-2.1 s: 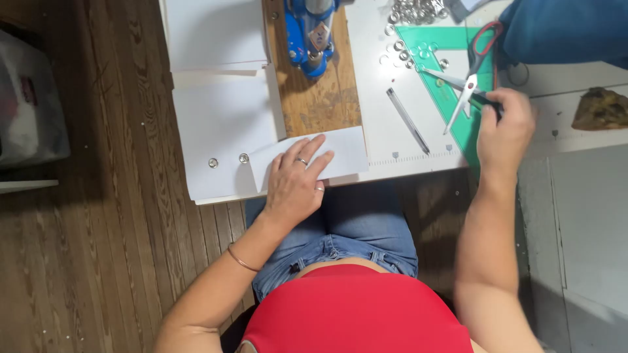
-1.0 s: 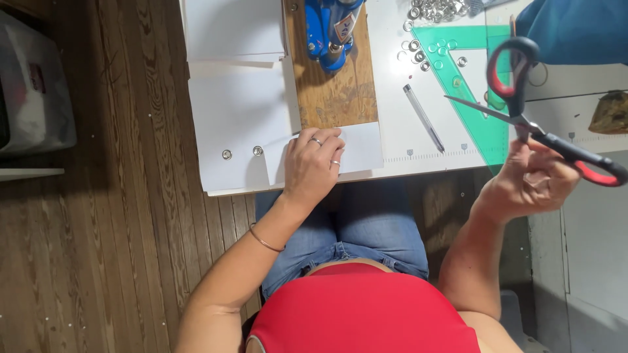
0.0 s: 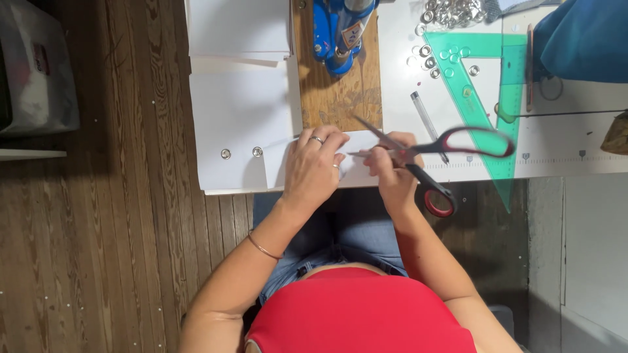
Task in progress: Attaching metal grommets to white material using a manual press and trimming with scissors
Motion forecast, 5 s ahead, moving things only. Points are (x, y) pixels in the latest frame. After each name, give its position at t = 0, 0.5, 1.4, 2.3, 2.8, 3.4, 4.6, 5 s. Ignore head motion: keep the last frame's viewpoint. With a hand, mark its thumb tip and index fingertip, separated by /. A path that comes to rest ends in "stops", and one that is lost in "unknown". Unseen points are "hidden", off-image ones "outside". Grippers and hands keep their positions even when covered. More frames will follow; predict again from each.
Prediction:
red and black scissors: (404, 157) (389, 170) (384, 179) (381, 185) (393, 162) (394, 158) (387, 166) (386, 167)
creased white sheet: (326, 160) (326, 161) (324, 160) (328, 165) (326, 161) (327, 160) (338, 166) (340, 166)
left hand: (341, 155)/(346, 139) (339, 156)/(331, 135) (335, 154)/(334, 140) (332, 155)/(336, 162) (336, 151)/(333, 128) (336, 151)/(335, 129) (340, 154)/(339, 150) (341, 156)/(340, 155)
right hand: (376, 145)/(381, 148) (367, 155)/(374, 158) (364, 159)/(372, 168) (361, 164)/(370, 173) (366, 151)/(379, 156) (366, 149)/(376, 154) (362, 154)/(355, 152) (363, 154)/(356, 155)

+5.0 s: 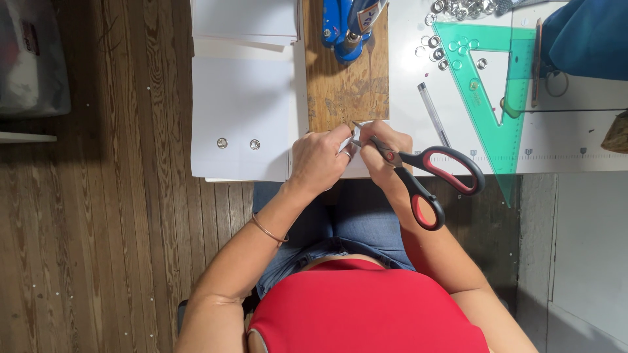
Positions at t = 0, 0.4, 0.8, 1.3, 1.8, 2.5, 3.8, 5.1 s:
red and black scissors: (392, 157) (391, 158) (392, 156) (394, 156) (396, 145) (424, 157) (404, 133) (396, 146)
left hand: (347, 145)/(346, 143) (349, 144)/(347, 143) (346, 139)/(357, 134) (343, 140)/(345, 136) (344, 153)/(344, 155) (344, 135)/(343, 133) (346, 137)/(350, 129) (353, 127)/(357, 126)
right hand: (369, 143)/(362, 144) (369, 143)/(364, 147) (370, 141)/(365, 146) (372, 142)/(364, 144) (370, 138)/(361, 136) (388, 150)/(393, 139) (384, 138)/(384, 127) (371, 134)/(373, 132)

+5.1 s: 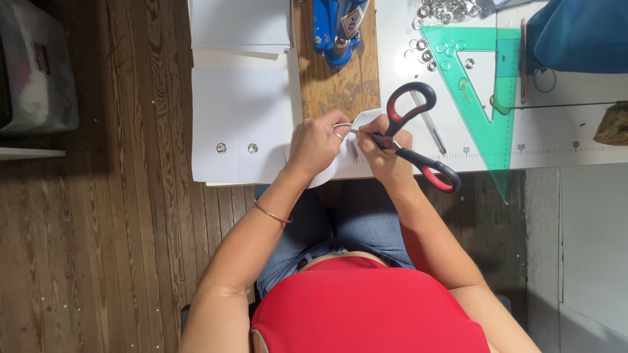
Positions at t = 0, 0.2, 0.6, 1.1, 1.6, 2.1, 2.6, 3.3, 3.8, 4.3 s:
red and black scissors: (388, 144) (381, 143) (485, 100) (473, 72) stops
creased white sheet: (343, 150) (341, 148) (335, 141) (336, 122) (324, 128) (314, 125) (290, 63) (320, 34) (320, 37) (322, 30)
left hand: (346, 128)/(349, 127) (347, 123)/(351, 122) (335, 124)/(337, 125) (339, 105)/(339, 110) (286, 88)/(302, 92) (296, 179)/(265, 136) (274, 104)/(275, 77) (302, 51)/(297, 18) (308, 57)/(311, 29) (339, 54)/(334, 38)
right hand: (363, 133)/(364, 132) (356, 136)/(356, 133) (448, 95)/(448, 116) (403, 132)/(397, 87) (388, 103)/(392, 102) (360, 127)/(377, 106) (341, 90)/(336, 61) (351, 33)/(363, 15) (349, 40)/(350, 33) (350, 35)/(352, 31)

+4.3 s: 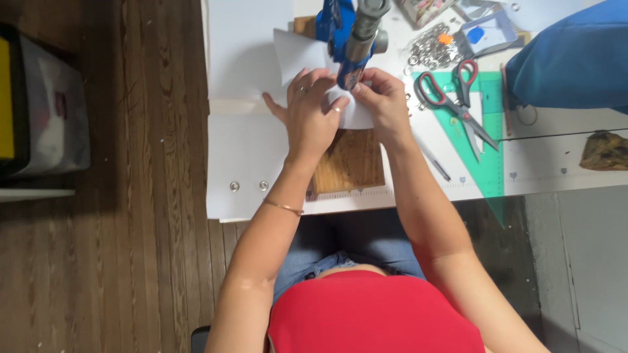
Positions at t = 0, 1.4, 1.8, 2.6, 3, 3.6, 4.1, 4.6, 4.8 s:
creased white sheet: (326, 80) (317, 82) (320, 74) (322, 72) (322, 78) (322, 70) stops
metal press lever with blue grip: hidden hidden hidden hidden (423, 89) (405, 71) (415, 52) outside outside
left hand: (342, 100)/(337, 87) (347, 94)/(338, 89) (346, 92)/(334, 86) (349, 86)/(334, 82) (342, 91)/(336, 91) (349, 96)/(340, 84) (355, 92)/(343, 84) (346, 96)/(334, 83) (344, 99)/(337, 84)

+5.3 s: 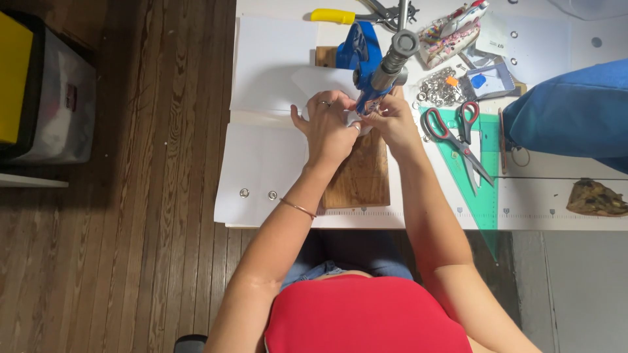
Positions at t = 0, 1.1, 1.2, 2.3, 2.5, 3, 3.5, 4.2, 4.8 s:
creased white sheet: (339, 96) (346, 115) (356, 124) (369, 121) (368, 118) (367, 117) (365, 118) (365, 118) (370, 119)
left hand: (357, 125)/(353, 110) (321, 134)/(304, 102) (332, 147)/(328, 120) (346, 132)/(347, 107) (357, 120)/(357, 98) (354, 119)/(361, 108) stops
right hand: (355, 113)/(359, 110) (381, 120)/(385, 103) (392, 132)/(398, 110) (398, 131)/(410, 111) (397, 122)/(410, 103) (395, 121)/(412, 100) (388, 124)/(406, 103) (386, 124)/(400, 101) (439, 84)/(453, 54)

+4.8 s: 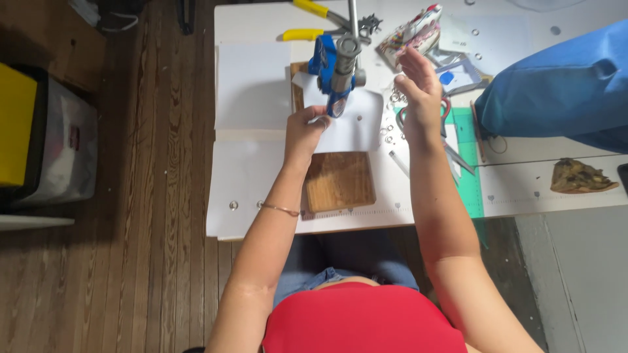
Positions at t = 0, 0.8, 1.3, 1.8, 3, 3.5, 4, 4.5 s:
creased white sheet: (341, 119) (344, 114) (341, 113) (341, 115) (342, 112) (346, 118) (345, 115) (343, 133)
metal press lever with blue grip: (353, 12) hidden hidden (393, 35) (377, 94) (398, 79) outside outside
left hand: (327, 120)/(334, 113) (329, 114)/(333, 105) (329, 112)/(334, 104) (329, 117)/(337, 104) (327, 121)/(333, 105) (330, 122)/(331, 105) (326, 121)/(330, 103) (332, 140)/(325, 114)

